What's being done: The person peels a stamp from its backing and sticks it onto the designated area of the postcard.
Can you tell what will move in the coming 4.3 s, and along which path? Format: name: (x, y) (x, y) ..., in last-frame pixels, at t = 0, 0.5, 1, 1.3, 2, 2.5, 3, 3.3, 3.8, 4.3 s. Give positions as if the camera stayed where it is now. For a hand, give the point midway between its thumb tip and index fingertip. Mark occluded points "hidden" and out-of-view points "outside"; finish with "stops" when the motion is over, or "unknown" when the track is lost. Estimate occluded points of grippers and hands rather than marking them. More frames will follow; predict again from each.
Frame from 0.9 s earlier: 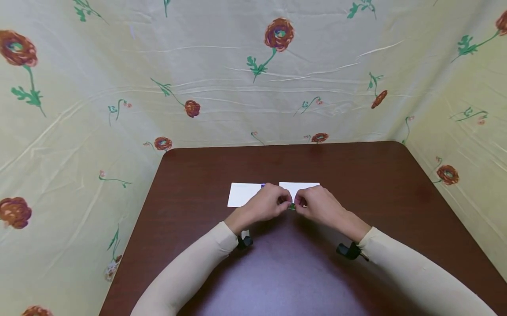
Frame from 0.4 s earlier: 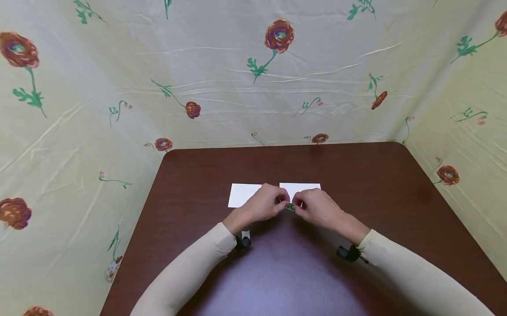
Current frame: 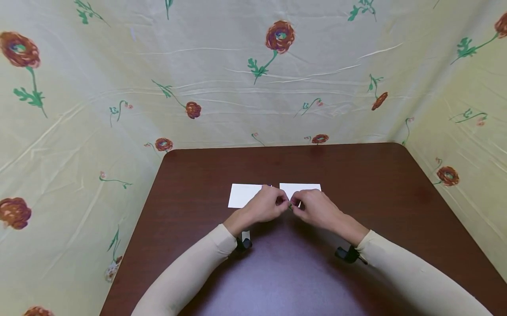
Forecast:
small white stamp backing paper: hidden hidden hidden (291, 206) (299, 201) (297, 227) stops
right hand: (286, 207) (285, 206) (284, 207) (285, 206) (295, 204) (296, 225) (296, 226) (291, 215) (286, 210) (290, 204)

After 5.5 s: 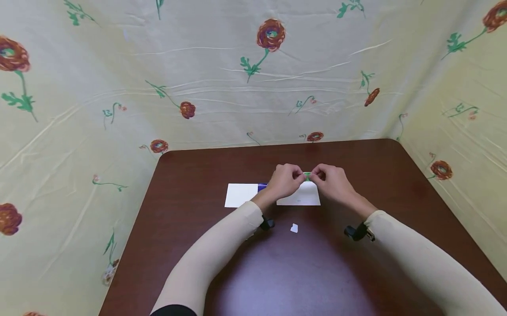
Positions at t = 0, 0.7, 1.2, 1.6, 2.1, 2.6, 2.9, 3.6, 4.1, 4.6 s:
small green postage stamp: (307, 176) (313, 185) (312, 186) (313, 186) (313, 187) (313, 186) (312, 187) (313, 186) (312, 186) hidden
right hand: (302, 177) (308, 184) stops

